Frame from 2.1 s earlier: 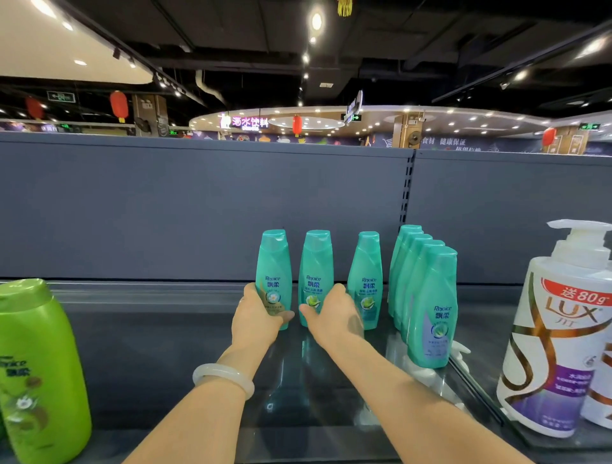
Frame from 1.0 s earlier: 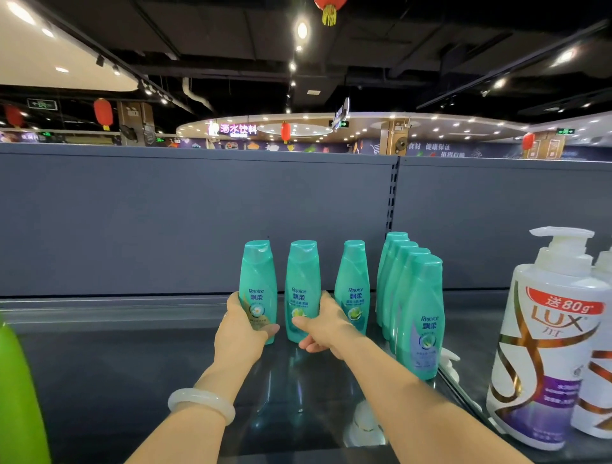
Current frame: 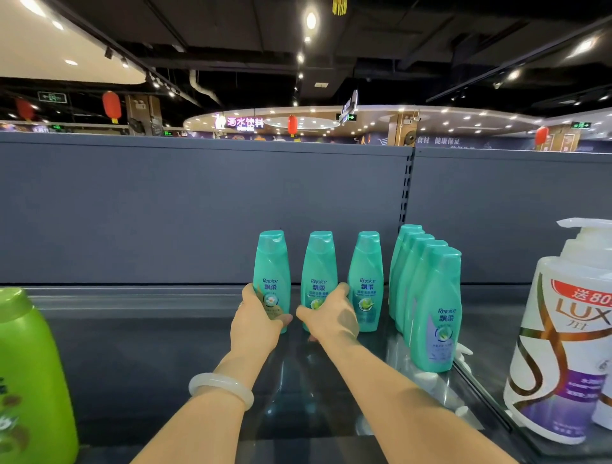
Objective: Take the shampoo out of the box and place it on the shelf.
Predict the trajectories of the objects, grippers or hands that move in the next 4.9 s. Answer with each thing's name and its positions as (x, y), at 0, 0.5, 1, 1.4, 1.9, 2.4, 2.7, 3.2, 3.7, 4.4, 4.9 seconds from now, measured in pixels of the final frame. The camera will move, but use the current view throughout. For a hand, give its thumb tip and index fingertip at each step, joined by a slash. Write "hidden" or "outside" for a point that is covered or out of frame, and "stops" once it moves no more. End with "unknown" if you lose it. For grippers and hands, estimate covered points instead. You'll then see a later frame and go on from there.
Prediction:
left hand: (291, 315)/(262, 290) (291, 314)/(248, 294) outside/(102, 418) unknown
right hand: (297, 308)/(329, 293) (311, 321)/(329, 303) (187, 450)/(208, 369) unknown

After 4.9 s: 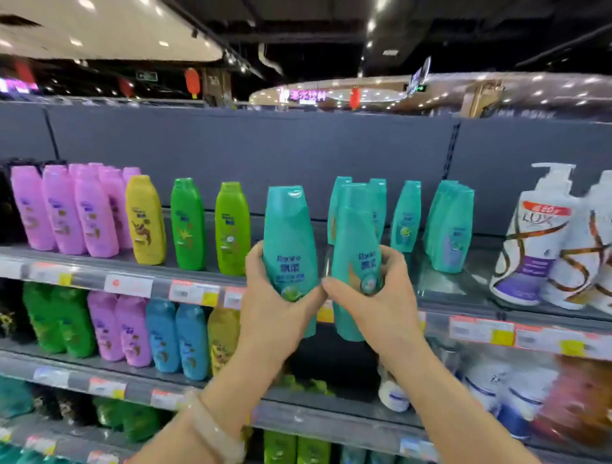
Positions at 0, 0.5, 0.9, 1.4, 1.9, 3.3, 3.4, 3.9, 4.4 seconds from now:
teal shampoo bottle with green emblem: (291, 256) (326, 224) (307, 201) (301, 206) (303, 209) (404, 224) (404, 224) (411, 221) (409, 221)
teal shampoo bottle with gold label: (357, 260) (401, 227) (349, 211) (346, 218) (340, 218) stops
left hand: (331, 290)/(285, 246) (351, 243)/(314, 216) (330, 219)/(296, 194) (322, 222)/(290, 199) (324, 227)/(293, 202) (411, 248)/(388, 226) (407, 255)/(388, 236) stops
right hand: (324, 283)/(359, 252) (375, 237)/(405, 223) (327, 218)/(354, 208) (328, 243)/(357, 227) (322, 243)/(351, 227) (427, 247)/(472, 227) (429, 252)/(471, 231) (428, 249)/(459, 238) (428, 249)/(458, 238)

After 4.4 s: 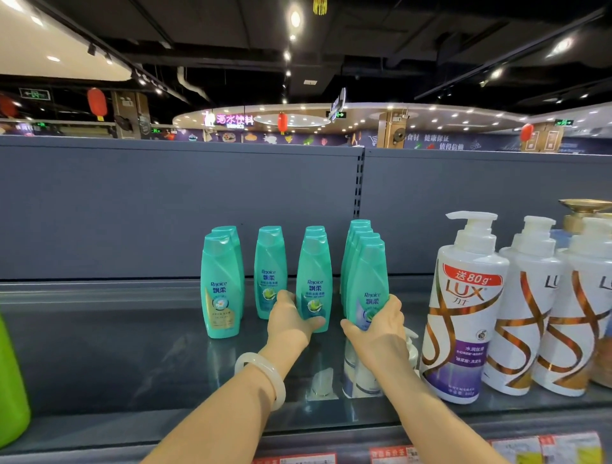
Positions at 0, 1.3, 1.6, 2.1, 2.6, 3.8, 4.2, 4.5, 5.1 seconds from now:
left hand: (322, 317)/(297, 301) (266, 353)/(238, 329) outside unknown
right hand: (344, 316)/(378, 296) (265, 348)/(300, 290) outside unknown

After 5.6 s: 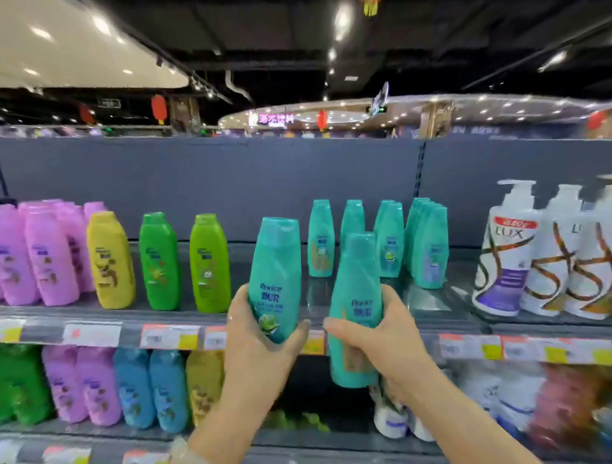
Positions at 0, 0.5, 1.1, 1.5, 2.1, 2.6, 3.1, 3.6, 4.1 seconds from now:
teal shampoo bottle with green emblem: (274, 282) (299, 238) (285, 229) (288, 227) (368, 232) (363, 243) (361, 241) stops
teal shampoo bottle with gold label: (356, 309) (360, 242) (323, 251) stops
left hand: (308, 326)/(275, 287) (325, 263)/(290, 242) (309, 255)/(274, 232) (313, 252)/(280, 229) (392, 253)/(354, 236) (381, 264)/(341, 247) (373, 274)/(347, 262) (369, 270)/(345, 260) (368, 270)/(344, 259)
right hand: (319, 328)/(347, 297) (338, 255)/(356, 237) (310, 282)/(331, 261) (312, 286)/(328, 271) (390, 277)/(402, 266) (392, 281)/(399, 270) (387, 283)/(392, 267) (388, 279)/(387, 259) (383, 282)/(382, 260)

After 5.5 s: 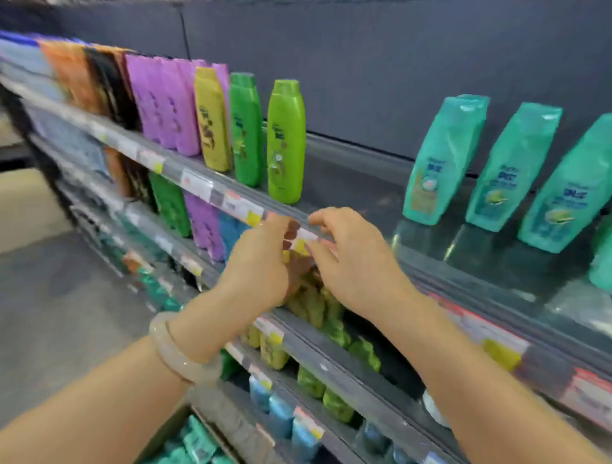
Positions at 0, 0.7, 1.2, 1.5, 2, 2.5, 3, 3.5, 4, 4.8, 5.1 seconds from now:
teal shampoo bottle with green emblem: hidden outside outside outside outside (127, 455) (75, 341) (275, 241) (464, 200) (502, 182) (517, 196)
teal shampoo bottle with green emblem: hidden outside outside outside outside (163, 434) (132, 334) (360, 267) (585, 214) (570, 215) (570, 214)
left hand: (314, 255)/(297, 226) outside outside outside outside (140, 451)/(122, 449) (97, 346)/(78, 330) (304, 268)/(283, 225) (501, 217)/(469, 169) (533, 204)/(511, 160) (552, 216)/(527, 168)
right hand: (310, 239)/(305, 217) (156, 450)/(162, 436) outside outside outside (151, 439)/(154, 432) (102, 343)/(116, 325) (316, 270)/(333, 241) (571, 199)/(590, 186) (542, 235)/(568, 237) (558, 247)/(569, 256)

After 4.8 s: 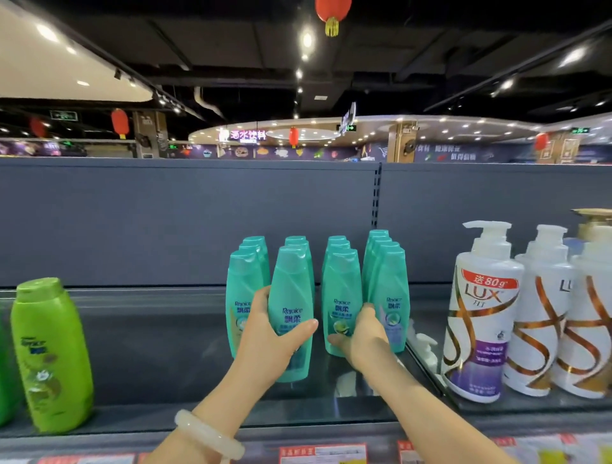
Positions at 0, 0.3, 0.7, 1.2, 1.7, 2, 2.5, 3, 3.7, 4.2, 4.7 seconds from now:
teal shampoo bottle with green emblem: (291, 313) (305, 316) (303, 305) (303, 303) (301, 298) (300, 298) (297, 297) (297, 297) (297, 297) hidden hidden
left hand: (316, 323)/(290, 292) (330, 323)/(302, 292) (324, 311)/(293, 288) (313, 342)/(288, 323) (322, 322)/(286, 308) (317, 318)/(284, 306) (316, 339)/(287, 328) (317, 349)/(287, 342) outside unknown
right hand: (333, 329)/(347, 325) (345, 335)/(354, 336) (345, 329)/(357, 332) (340, 330)/(362, 346) (335, 331)/(355, 341) (337, 332)/(356, 342) (341, 333)/(365, 345) (337, 335)/(363, 352) outside outside outside

